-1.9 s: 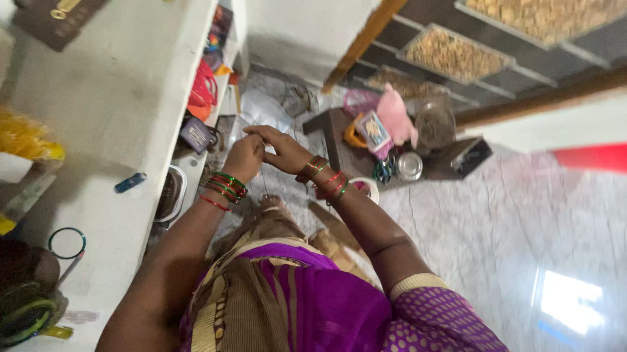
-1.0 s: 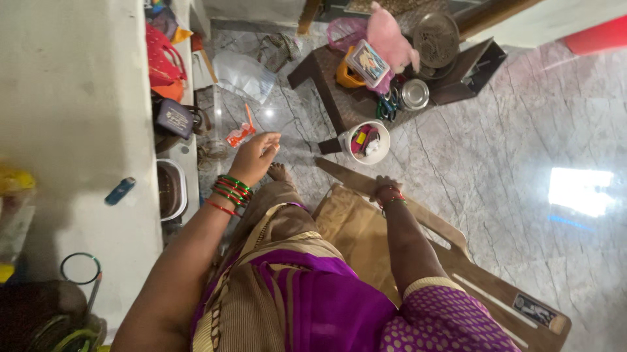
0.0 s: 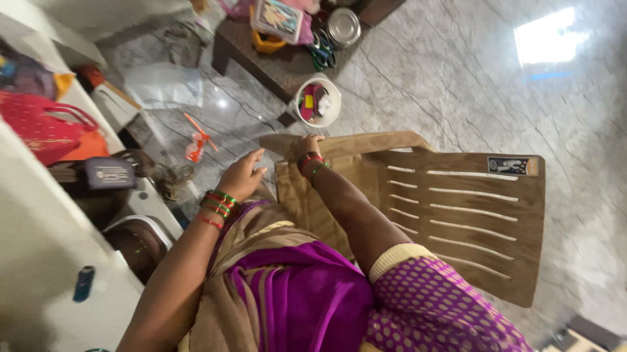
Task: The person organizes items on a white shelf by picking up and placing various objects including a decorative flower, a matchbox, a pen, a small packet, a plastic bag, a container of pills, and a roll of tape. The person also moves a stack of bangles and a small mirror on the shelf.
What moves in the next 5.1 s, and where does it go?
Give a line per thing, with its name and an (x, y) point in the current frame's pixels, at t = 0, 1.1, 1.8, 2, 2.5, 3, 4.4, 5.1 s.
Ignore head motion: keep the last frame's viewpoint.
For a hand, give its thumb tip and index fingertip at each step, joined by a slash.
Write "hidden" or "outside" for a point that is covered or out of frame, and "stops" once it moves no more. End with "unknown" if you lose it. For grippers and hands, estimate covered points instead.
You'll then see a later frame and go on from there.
left hand: (264, 171)/(260, 151) outside (104, 317)/outside (100, 349)/outside outside outside outside outside
right hand: (298, 149)/(300, 140) outside (23, 334)/(9, 348) (49, 348)/outside outside outside outside outside

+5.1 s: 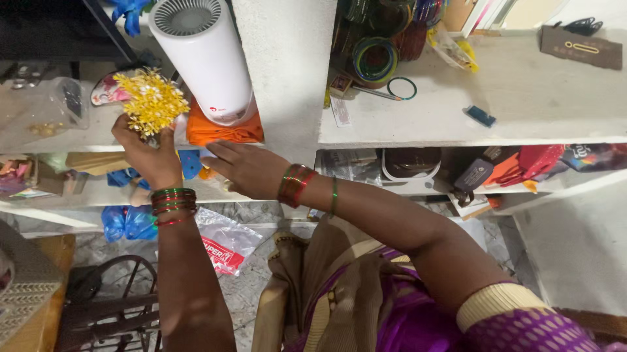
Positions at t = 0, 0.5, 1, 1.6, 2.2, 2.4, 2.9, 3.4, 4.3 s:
small matchbox: (340, 85) (340, 85) (340, 85) (351, 88) (366, 92) (391, 95) (384, 100) (406, 93) (448, 81)
dark pencil: (377, 94) (377, 94) (377, 94) (368, 98) (416, 88) (428, 88) (451, 87) (499, 87) (499, 87)
left hand: (168, 130)/(127, 114) (183, 140)/(153, 133) (356, 151)/(371, 135) (359, 102)/(354, 88) (358, 102)/(362, 92) (355, 106)/(365, 102) (363, 108)/(369, 91) (373, 118)/(379, 107) (362, 127)/(353, 107)
right hand: (230, 191)/(203, 159) (225, 193)/(199, 154) (375, 152)/(368, 137) (391, 109)/(395, 100) (430, 98)/(431, 92) (433, 100)/(435, 85) (382, 113)/(384, 93) (421, 90)/(430, 72) (364, 105)/(357, 92)

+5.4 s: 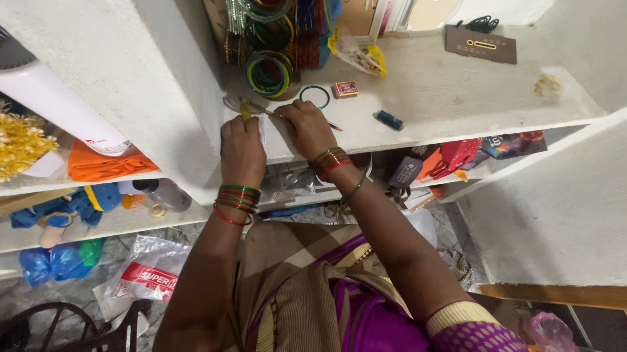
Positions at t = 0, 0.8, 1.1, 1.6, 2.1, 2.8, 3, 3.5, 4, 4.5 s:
dark pencil: (331, 125) (331, 125) (331, 125) (331, 125) (331, 125) (331, 125) (331, 125) (326, 105) (350, 96) (350, 105)
small translucent yellow bottle: (245, 111) (275, 126) (306, 129) (271, 133) (232, 137) (267, 139) (269, 138) (248, 140) (281, 129) (291, 122)
slim pen with a pale pink cap: (257, 107) (284, 119) (314, 112) (279, 119) (231, 124) (276, 115) (282, 113) (255, 115) (292, 100) (307, 93)
white printed paper slip: (261, 130) (261, 130) (261, 130) (261, 130) (261, 130) (295, 134) (295, 131) (288, 139) (317, 134) (324, 144)
left hand: (256, 133)/(254, 119) (272, 139)/(270, 115) (303, 139)/(302, 123) (296, 127)/(298, 123) (243, 132)/(242, 126) (289, 137)/(281, 121) (287, 133)/(279, 133) (271, 129)/(262, 136) (305, 122)/(297, 122) (315, 118)/(311, 118)
right hand: (286, 120)/(277, 112) (313, 133)/(300, 118) (348, 131)/(335, 116) (309, 138)/(301, 124) (255, 164)/(251, 130) (304, 131)/(302, 113) (310, 125)/(307, 110) (318, 123)/(322, 117) (332, 118)/(333, 112) (329, 119)/(325, 108)

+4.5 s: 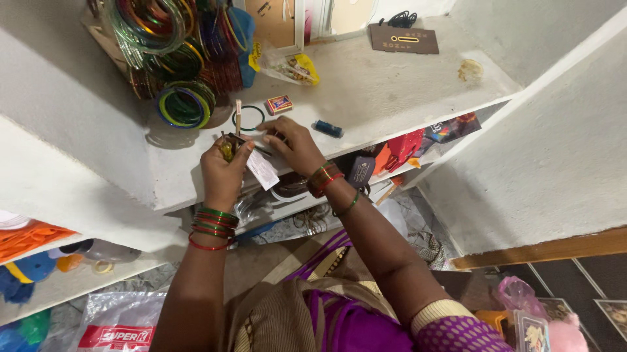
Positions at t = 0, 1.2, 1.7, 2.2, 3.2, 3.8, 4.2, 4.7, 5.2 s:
small matchbox: (279, 104) (279, 104) (279, 104) (279, 104) hidden (279, 118) (281, 117) (280, 112) (278, 111)
dark pencil: (249, 145) (235, 149) (241, 130) hidden hidden hidden hidden hidden hidden
dark green bangle: (249, 117) (258, 124) (272, 114) (264, 9) hidden hidden hidden hidden hidden
blue thread spool: (328, 129) (328, 129) (328, 129) (328, 129) (328, 129) (331, 120) (310, 117) (295, 119) (302, 114)
small translucent yellow bottle: (226, 152) (228, 154) (239, 135) (251, 118) (250, 126) (254, 129) (253, 129) (253, 124) (255, 118)
slim pen with a pale pink cap: (238, 119) (235, 122) (249, 101) (255, 86) (252, 94) (262, 96) (264, 97) (264, 94) (267, 91)
white printed paper slip: (262, 169) (259, 179) (270, 161) (280, 139) (277, 146) (278, 151) (278, 153) (276, 146) (278, 140)
left hand: (251, 143)/(248, 143) (252, 150)/(247, 148) (262, 128)/(259, 122) (271, 109)/(268, 104) (263, 115)/(260, 112) (271, 119)/(270, 116) (271, 120)/(271, 117) (273, 116)/(271, 114) (275, 111)/(273, 110)
right hand: (267, 140)/(261, 130) (276, 119)/(274, 117) (291, 109)/(284, 99) (279, 32)/(278, 18) (270, 121)/(267, 105) (332, 130)/(326, 114) (312, 122)/(304, 102) (299, 121)/(293, 104) (294, 128)/(287, 108)

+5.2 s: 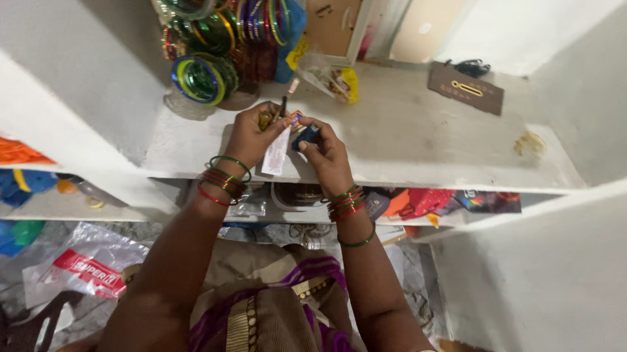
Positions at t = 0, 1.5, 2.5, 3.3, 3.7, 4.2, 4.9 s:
small matchbox: (296, 120) (276, 119) (276, 119) (276, 119) (276, 119) (276, 119) (276, 126)
blue thread spool: (306, 138) outside outside hidden hidden hidden hidden
small translucent yellow bottle: (265, 120) outside hidden hidden hidden hidden hidden
slim pen with a pale pink cap: (288, 97) outside hidden hidden hidden hidden hidden
white printed paper slip: (276, 153) outside outside hidden hidden hidden hidden
left hand: (288, 120)/(288, 118) outside unknown
right hand: (300, 145)/(301, 122) outside outside outside outside (52, 258)/(37, 211) (269, 142)/(279, 117)

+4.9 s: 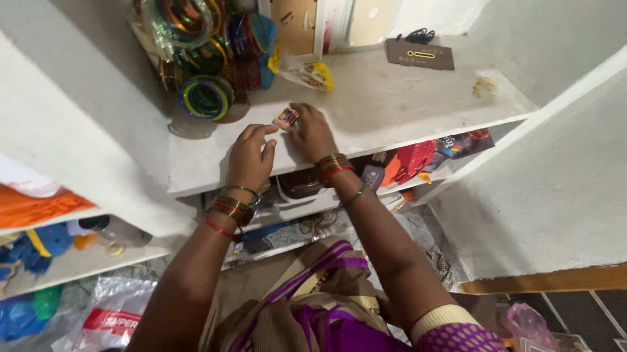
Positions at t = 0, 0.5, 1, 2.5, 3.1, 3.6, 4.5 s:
clear plastic packet with yellow edges: (302, 71) (302, 71) (312, 65) (265, 124) (260, 123) (241, 164) outside
left hand: (273, 142)/(274, 130) (276, 136)/(275, 119) (277, 137)/(277, 125) (294, 181)/(275, 151) (274, 173)/(276, 161) (262, 209)/(271, 193) outside
right hand: (289, 128)/(292, 105) (306, 113)/(305, 95) (324, 102)/(325, 81) (320, 158)/(315, 157) (321, 160)/(314, 143) (295, 187)/(292, 171) outside

